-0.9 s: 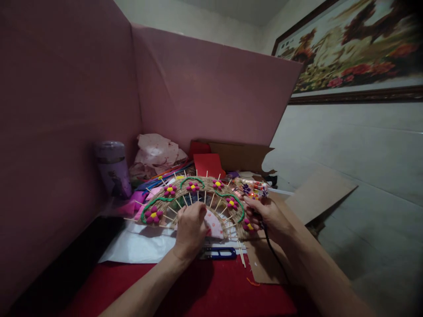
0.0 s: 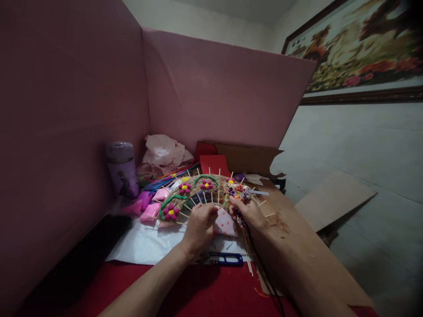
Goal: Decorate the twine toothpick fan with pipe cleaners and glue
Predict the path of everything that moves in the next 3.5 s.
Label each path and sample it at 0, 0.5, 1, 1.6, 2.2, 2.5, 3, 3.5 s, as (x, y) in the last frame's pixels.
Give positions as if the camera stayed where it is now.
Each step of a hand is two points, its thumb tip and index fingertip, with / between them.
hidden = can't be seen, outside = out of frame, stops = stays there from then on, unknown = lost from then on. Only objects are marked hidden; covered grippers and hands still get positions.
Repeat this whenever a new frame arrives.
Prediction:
patterned hot glue gun: (239, 195) (241, 203) (235, 212) stops
red pipe cleaner: (211, 240) (209, 243) (204, 246) stops
left hand: (215, 215)/(221, 216) (211, 205)/(211, 204) (208, 202)/(205, 199) (211, 204)/(208, 201) stops
right hand: (229, 196)/(232, 213) (229, 209)/(237, 226) (223, 218)/(226, 232) (223, 219)/(228, 236) (223, 219)/(233, 239) stops

